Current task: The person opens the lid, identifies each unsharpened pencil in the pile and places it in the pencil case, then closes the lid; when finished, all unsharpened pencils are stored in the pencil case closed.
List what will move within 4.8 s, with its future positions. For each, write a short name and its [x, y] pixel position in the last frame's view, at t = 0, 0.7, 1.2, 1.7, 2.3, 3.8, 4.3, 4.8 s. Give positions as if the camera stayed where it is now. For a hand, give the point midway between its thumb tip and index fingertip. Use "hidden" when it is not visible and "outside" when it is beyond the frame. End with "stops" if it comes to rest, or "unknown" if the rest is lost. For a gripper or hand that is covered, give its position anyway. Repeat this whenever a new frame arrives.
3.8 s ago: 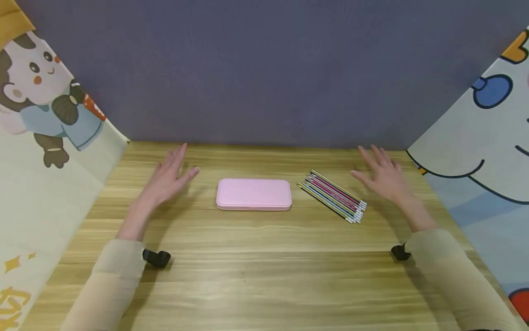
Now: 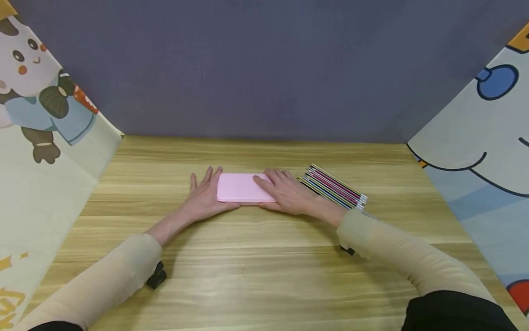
right hand: [259, 192] [259, 191] [259, 190] [259, 188] [261, 179] [287, 146] [292, 147] [316, 152]

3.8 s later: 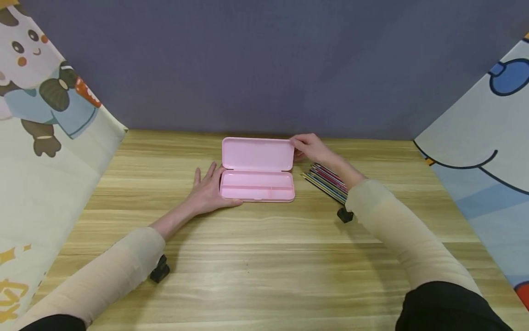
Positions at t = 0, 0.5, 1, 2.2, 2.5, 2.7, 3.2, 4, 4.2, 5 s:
yellow unsharpened pencil: [343, 179] [343, 179] [343, 179] [343, 179] [343, 179] [343, 182] [345, 183] [347, 160] [346, 153] [303, 145]
right hand: [290, 142] [295, 143] [321, 148] [347, 178] [346, 180] [346, 181] [347, 181] [351, 159] [351, 151] [307, 143]

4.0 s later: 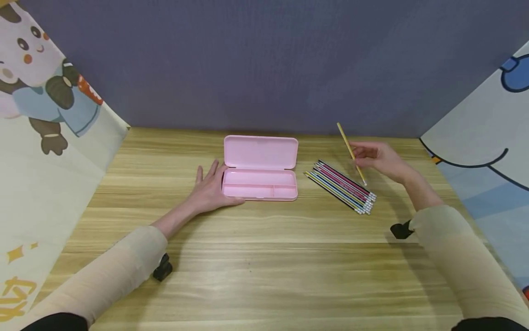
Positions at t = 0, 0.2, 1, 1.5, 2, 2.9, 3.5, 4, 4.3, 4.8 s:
yellow unsharpened pencil: [352, 154] [351, 147] [308, 139] [279, 150] [265, 170] [257, 184] stops
right hand: [356, 153] [355, 145] [311, 137] [281, 149] [266, 170] [261, 181] [271, 174] [303, 164] [322, 162] [341, 164]

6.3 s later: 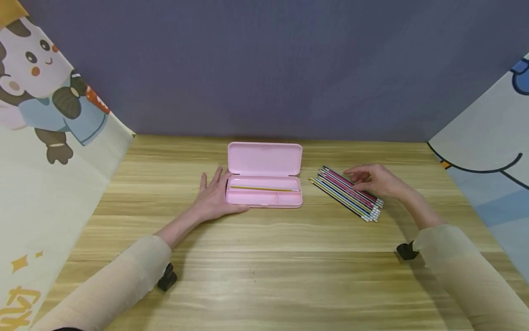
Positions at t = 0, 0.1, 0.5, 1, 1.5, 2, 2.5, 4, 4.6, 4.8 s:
black unsharpened pencil: [353, 184] [354, 184] [353, 184] [353, 184] [354, 184] [355, 182] [355, 170] [280, 157] [267, 174] [263, 180]
right hand: [352, 181] [352, 182] [352, 181] [355, 181] [355, 183] [355, 181] [356, 167] [281, 157] [268, 174] [264, 180]

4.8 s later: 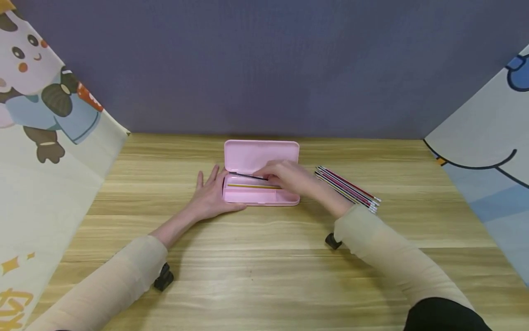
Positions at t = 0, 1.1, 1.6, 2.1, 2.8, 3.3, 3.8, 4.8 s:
right hand: [261, 178] [300, 167] [341, 165] [346, 178] [349, 181] stops

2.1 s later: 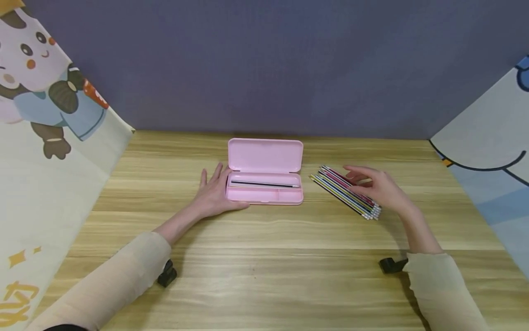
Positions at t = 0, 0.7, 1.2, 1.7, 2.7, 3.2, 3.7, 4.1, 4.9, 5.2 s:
dark blue striped unsharpened pencil: hidden hidden hidden [353, 190] [352, 190] [352, 189] [347, 176] [329, 159] [279, 150] [274, 162]
right hand: [350, 178] [352, 181] [354, 183] [353, 184] [351, 185] [354, 183] [348, 171] [331, 155] [280, 146] [271, 158]

